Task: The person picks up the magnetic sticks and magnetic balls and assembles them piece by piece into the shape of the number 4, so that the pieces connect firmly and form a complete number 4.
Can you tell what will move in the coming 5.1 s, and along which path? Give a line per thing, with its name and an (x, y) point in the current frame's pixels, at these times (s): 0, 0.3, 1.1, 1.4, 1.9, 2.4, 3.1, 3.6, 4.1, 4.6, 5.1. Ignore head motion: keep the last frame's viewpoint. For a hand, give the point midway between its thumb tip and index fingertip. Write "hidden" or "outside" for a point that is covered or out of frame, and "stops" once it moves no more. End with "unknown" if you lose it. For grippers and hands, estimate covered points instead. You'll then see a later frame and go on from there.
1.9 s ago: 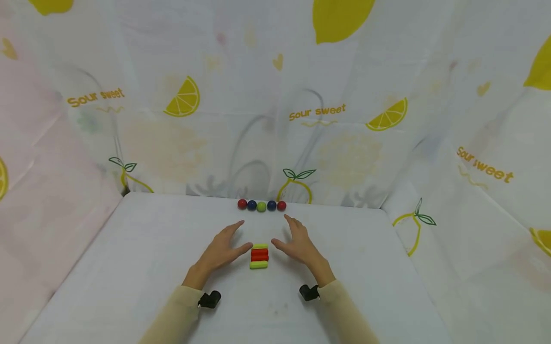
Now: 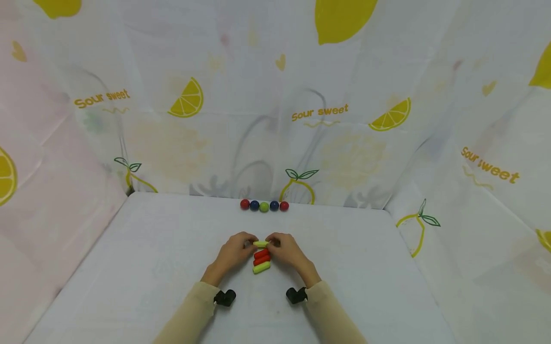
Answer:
yellow-green magnetic stick: (261, 244) (262, 239) (264, 229) stops
red magnetic ball: (244, 204) (244, 204) (244, 204) (244, 204) (244, 204) (244, 204) (245, 203) (243, 204) (242, 205) (241, 208) (246, 216)
left hand: (252, 246) (253, 241) (256, 231) (256, 232) (255, 231) (254, 222) (240, 203) (239, 206) (237, 206) (237, 208) (241, 217)
right hand: (262, 245) (262, 241) (264, 231) stops

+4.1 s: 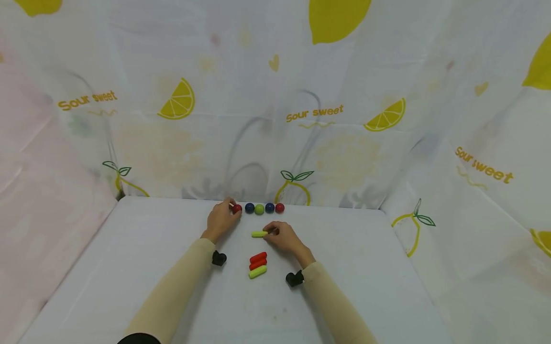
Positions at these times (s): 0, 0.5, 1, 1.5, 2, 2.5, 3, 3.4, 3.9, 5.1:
red magnetic ball: (237, 208) (236, 211) (241, 219) (245, 230) (245, 232) stops
left hand: (232, 209) (231, 211) (236, 220) (239, 231) (240, 233) stops
right hand: (258, 235) (259, 235) (259, 235) (259, 235) (259, 235) (260, 233) (258, 234) (258, 234) (258, 236) (250, 210)

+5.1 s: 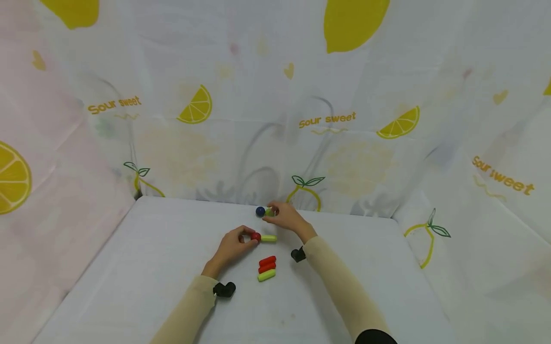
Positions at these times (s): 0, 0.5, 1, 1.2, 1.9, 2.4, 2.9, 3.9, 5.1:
blue magnetic ball: (260, 211) (260, 211) (260, 211) (260, 211) (260, 211) (262, 209) (268, 213) (282, 232) (282, 238)
right hand: (260, 214) (259, 205) (256, 207) (255, 208) (253, 211) (257, 209) (262, 213) (277, 232) (279, 240)

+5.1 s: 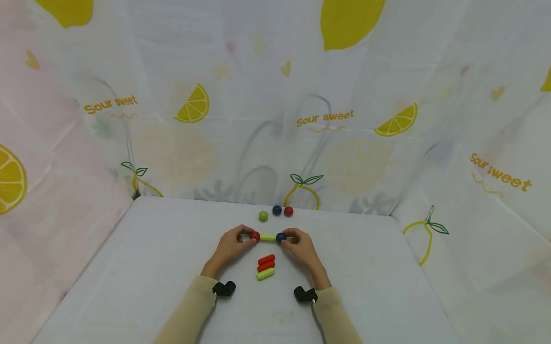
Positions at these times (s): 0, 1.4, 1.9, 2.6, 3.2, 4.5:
yellow-green magnetic stick: (268, 237) (265, 238) (263, 237) (259, 234) stops
red magnetic ball: (255, 236) (253, 233) (253, 229) (252, 225) (253, 223) (256, 226)
blue magnetic ball: (281, 237) (277, 242) (272, 244) (267, 245) (259, 246) (254, 251)
right hand: (277, 239) (275, 243) (271, 246) (267, 248) (273, 254) (266, 257)

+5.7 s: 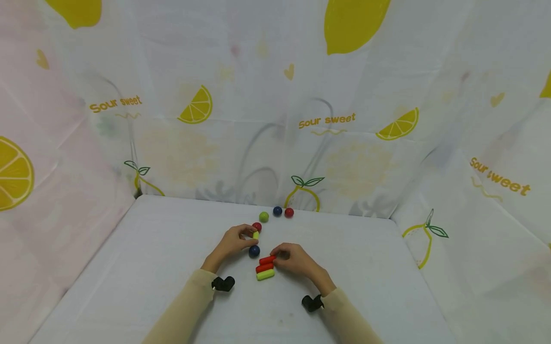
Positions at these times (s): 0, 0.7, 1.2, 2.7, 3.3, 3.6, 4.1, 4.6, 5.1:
red magnetic stick: (267, 260) (274, 252) (275, 250) (269, 253) stops
right hand: (267, 260) (274, 254) (275, 252) (269, 253) (269, 254) (268, 253) (271, 251) (270, 237) (265, 223)

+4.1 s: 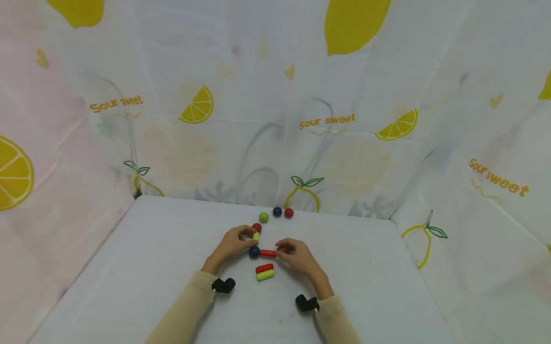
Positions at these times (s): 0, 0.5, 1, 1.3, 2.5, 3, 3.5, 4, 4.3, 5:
green magnetic ball: (263, 217) (263, 217) (263, 217) (263, 217) (264, 218) (267, 220) (271, 230) (274, 238) (276, 244) (284, 251)
right hand: (271, 251) (270, 237) (265, 224) (260, 216) (259, 218) (262, 221) (267, 231) (270, 239) (273, 244) (280, 253)

